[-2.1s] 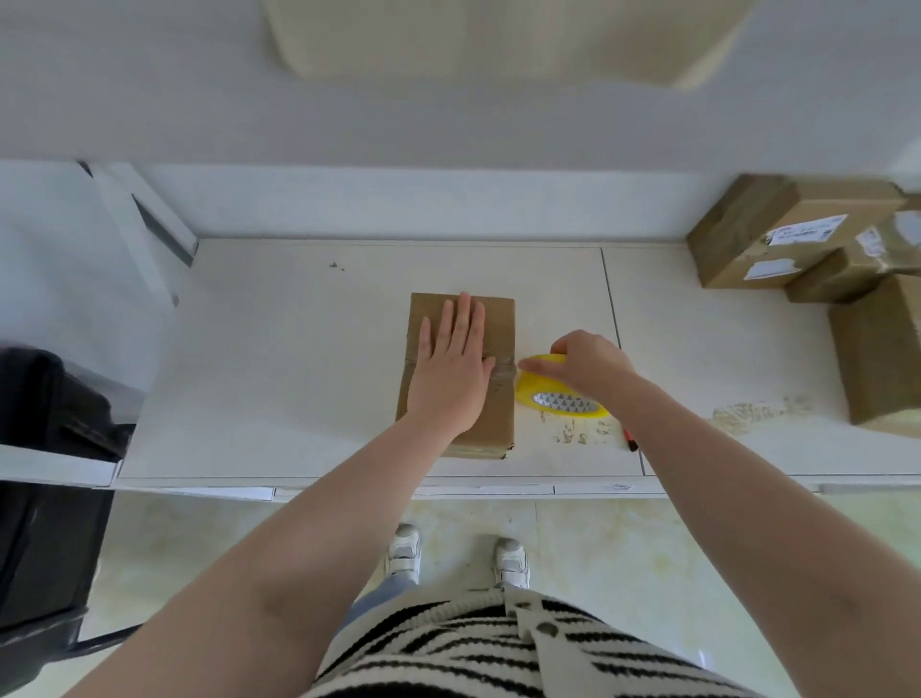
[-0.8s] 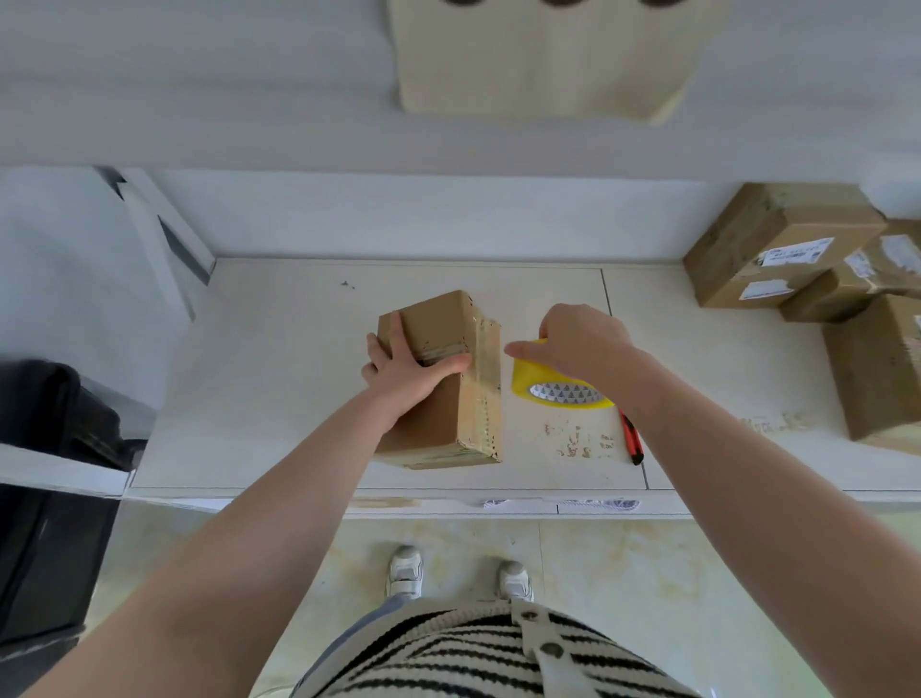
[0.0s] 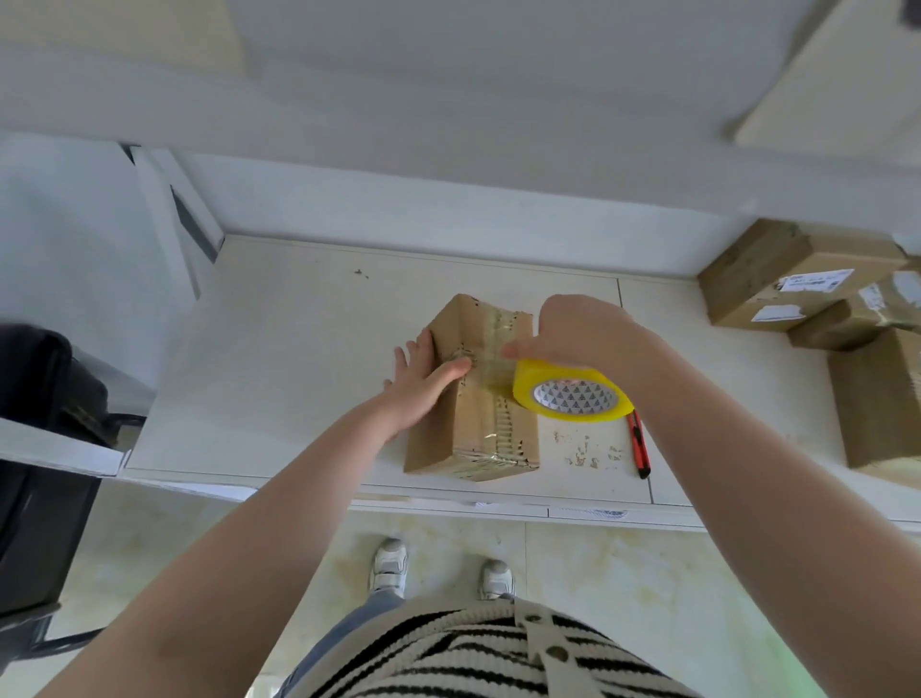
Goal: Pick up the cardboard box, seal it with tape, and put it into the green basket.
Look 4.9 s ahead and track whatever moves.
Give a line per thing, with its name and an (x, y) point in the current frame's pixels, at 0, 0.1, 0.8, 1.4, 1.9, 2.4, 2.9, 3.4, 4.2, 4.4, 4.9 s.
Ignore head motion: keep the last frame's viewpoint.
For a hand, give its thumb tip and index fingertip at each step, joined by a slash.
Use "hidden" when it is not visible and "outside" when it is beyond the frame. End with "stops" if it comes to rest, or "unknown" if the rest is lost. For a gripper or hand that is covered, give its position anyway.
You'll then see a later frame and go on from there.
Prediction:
flat cardboard box with white labels: (472, 389) (466, 388) (448, 390) (451, 390) (456, 390) (432, 386) (469, 390) (448, 394) (456, 394) (454, 394) (462, 395)
yellow tape roll: (573, 387) (556, 382) (557, 389) (553, 403) (546, 403) (561, 409) (571, 380) (512, 377) (571, 414) stops
left hand: (471, 359)/(426, 329) (447, 357)/(433, 333) (431, 359)/(424, 348) (449, 363)/(445, 357) (478, 350)/(446, 291) (475, 360)/(413, 296) (456, 363)/(413, 320) (412, 365)/(415, 354) (418, 364)/(430, 354) (422, 366)/(429, 355) (448, 359)/(425, 308)
right hand: (502, 342)/(555, 355) (491, 338)/(538, 364) (491, 348)/(554, 362) (491, 370)/(532, 378) (490, 370)/(535, 386) (502, 356)/(557, 380) (515, 338)/(561, 358) (472, 336)/(512, 359) (510, 379)/(556, 398) (505, 382)/(546, 397) (504, 384)/(548, 397)

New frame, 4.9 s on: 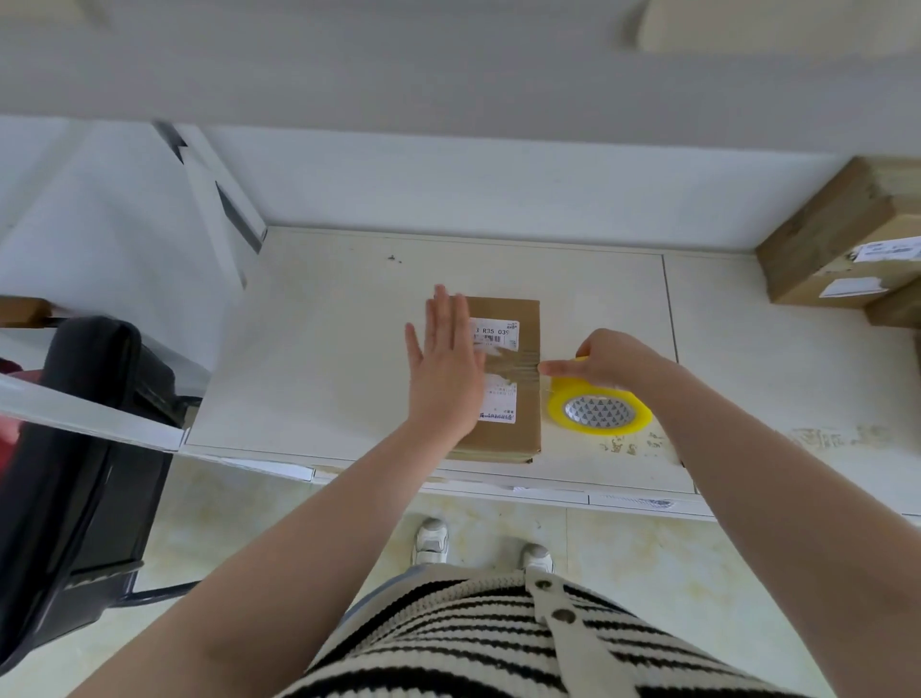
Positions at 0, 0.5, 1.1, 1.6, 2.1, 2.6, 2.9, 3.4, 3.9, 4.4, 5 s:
flat cardboard box with white labels: (489, 379) (486, 377) (470, 380) (453, 373) (447, 374) (503, 372) (494, 373) (483, 373) (484, 372) (491, 375) (452, 371)
yellow tape roll: (599, 402) (600, 402) (616, 400) (600, 382) (585, 361) (585, 350) (553, 349) (608, 360) (589, 386) (587, 389) (543, 372)
left hand: (475, 342)/(451, 291) (510, 344)/(479, 298) (548, 373)/(477, 300) (517, 359)/(446, 287) (502, 353)/(430, 284) (499, 337)/(461, 302) (475, 342)/(456, 315) (460, 344)/(462, 319) (459, 347)/(455, 314) (508, 326)/(483, 271) (474, 333)/(437, 277)
right hand: (533, 367)/(581, 380) (534, 366)/(582, 378) (571, 362)/(617, 384) (553, 334)/(586, 356) (554, 318)/(600, 340) (532, 308)/(597, 317) (509, 306)/(572, 326) (537, 330)/(592, 342) (530, 352)/(573, 358) (527, 353)/(566, 352) (528, 318)/(569, 350)

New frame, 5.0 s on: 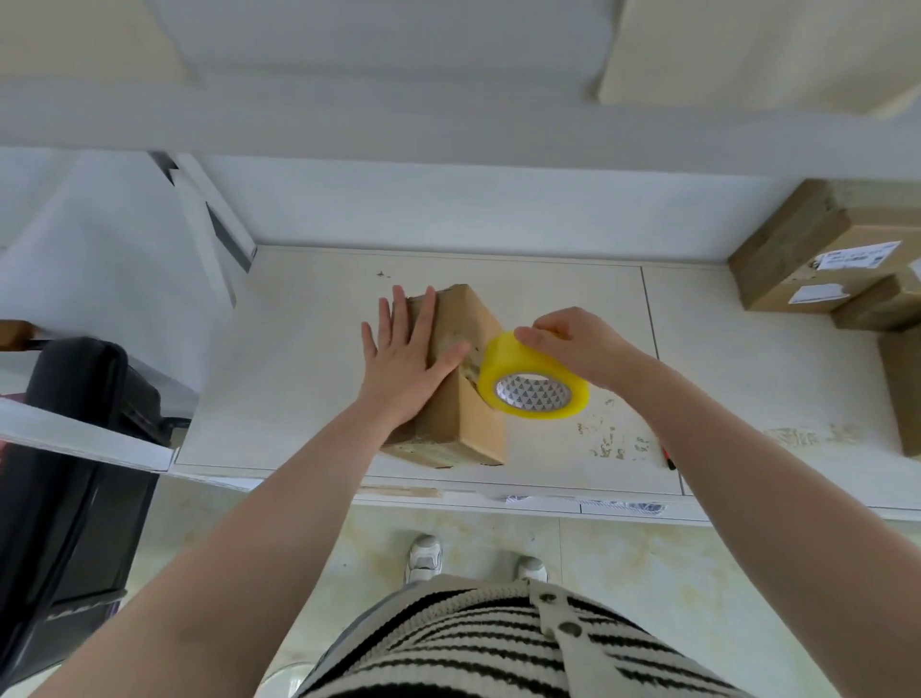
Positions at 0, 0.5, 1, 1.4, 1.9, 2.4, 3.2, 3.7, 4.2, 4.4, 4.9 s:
flat cardboard box with white labels: (445, 380) (422, 378) (449, 378) (483, 396) (488, 394) (489, 393) (495, 387) stops
yellow tape roll: (532, 379) (501, 364) (590, 364) (583, 375) (589, 391) (614, 414) (605, 406) (602, 401) (601, 400) (595, 396) (595, 396)
red utility knife: (668, 459) (668, 459) (668, 459) (668, 459) (668, 459) (668, 459) (668, 459) (668, 459) (668, 459) (668, 459) (688, 405)
left hand: (465, 343)/(428, 290) (436, 343)/(397, 293) (438, 349)/(404, 303) (398, 382)/(388, 376) (459, 366)/(459, 360) (455, 368)/(457, 362) (524, 370)/(498, 316) (512, 356)/(494, 305) (535, 367)/(511, 314) stops
right hand: (516, 327)/(557, 357) (473, 313)/(511, 348) (541, 313)/(589, 345) (530, 334)/(569, 355) (530, 346)/(583, 360) (556, 385)/(600, 390) (545, 383)/(597, 383) (542, 374)/(593, 382) (550, 371)/(596, 382) (597, 329)/(615, 361) (671, 404)/(673, 405)

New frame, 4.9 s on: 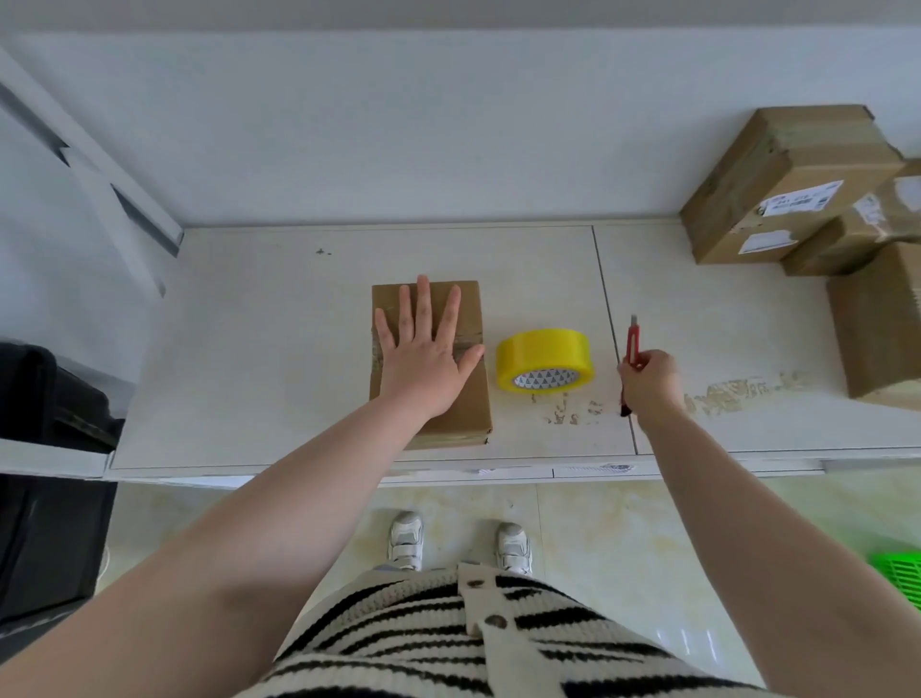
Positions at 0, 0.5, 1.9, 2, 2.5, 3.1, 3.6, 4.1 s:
yellow tape roll: (544, 361) (544, 361) (544, 361) (544, 361) (544, 361) (544, 361) (547, 375) (573, 371)
red utility knife: (630, 366) (532, 366) (528, 385) (525, 378) (623, 380) (616, 387) stops
left hand: (478, 340)/(449, 284) (475, 342)/(448, 286) (475, 341)/(449, 285) (474, 341)/(448, 286) (475, 342)/(449, 286) (474, 342)/(447, 287) (475, 342)/(448, 288) (554, 337)/(544, 313)
right hand: (622, 366)/(625, 366) (516, 343)/(531, 368) (520, 363)/(541, 381) (520, 354)/(545, 378) (625, 362)/(613, 371) (500, 319)/(492, 300) (511, 364)/(507, 362) (576, 342)/(574, 329)

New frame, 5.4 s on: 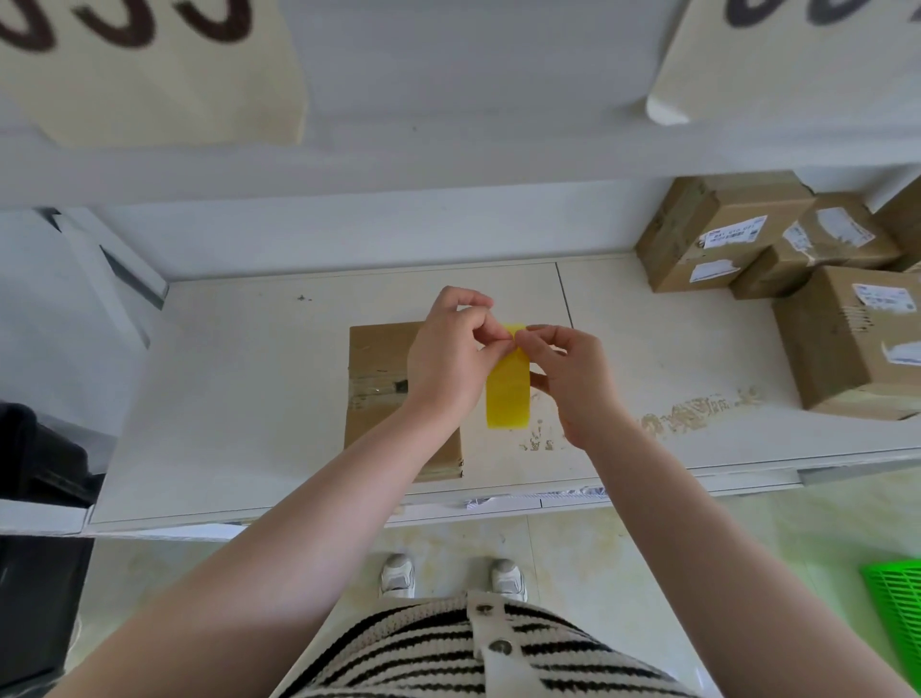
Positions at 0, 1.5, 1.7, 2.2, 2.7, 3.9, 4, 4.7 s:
flat cardboard box with white labels: (400, 399) (400, 399) (400, 399) (397, 399) (396, 399) (399, 394) (397, 394) (538, 389)
yellow tape roll: (508, 379) (527, 392) (525, 392) (520, 391) (520, 391) (520, 391) (520, 391) hidden
left hand: (511, 337)/(502, 344) (387, 357)/(373, 339) (372, 367)/(333, 351) (377, 382)/(359, 389) (390, 370)/(345, 331) (410, 363)/(397, 363) (407, 361)/(394, 362) (464, 337)/(477, 339)
right hand: (516, 334)/(516, 345) (555, 392)/(549, 399) (550, 372)/(560, 359) (443, 387)/(445, 401) (448, 384)/(451, 398) (423, 363)/(419, 369) (421, 362)/(417, 368) (582, 384)/(570, 385)

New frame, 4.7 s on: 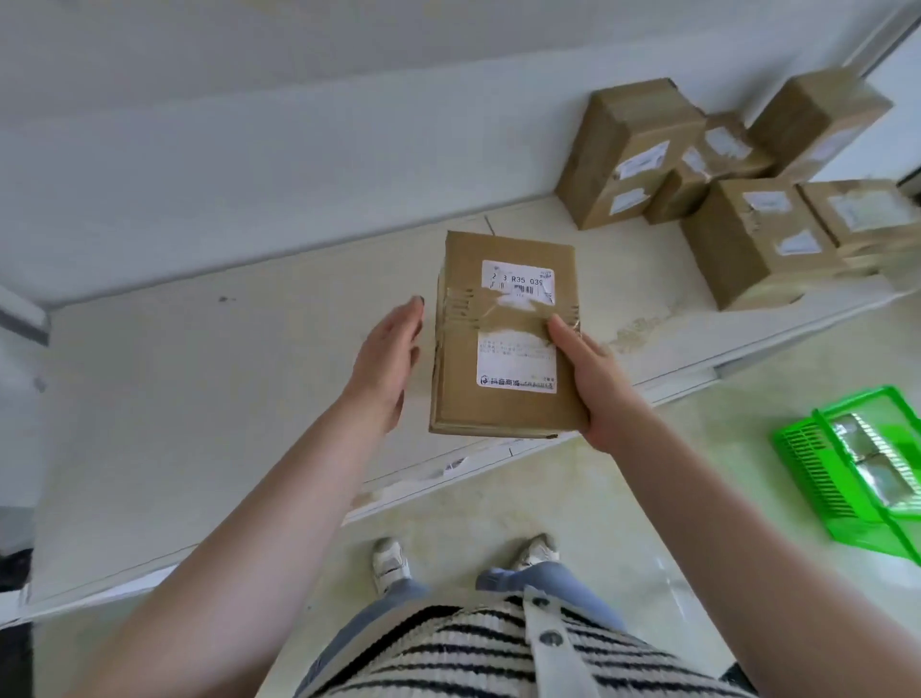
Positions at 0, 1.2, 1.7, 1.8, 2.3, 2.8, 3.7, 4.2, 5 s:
flat cardboard box with white labels: (508, 334) outside outside outside outside (868, 441) outside outside hidden
left hand: (423, 299)/(433, 300) outside outside outside outside (873, 431)/(864, 425) outside outside (806, 232)/(755, 244)
right hand: (546, 321)/(532, 326) outside outside outside outside (889, 446)/(881, 449) outside outside (825, 254)/(836, 278)

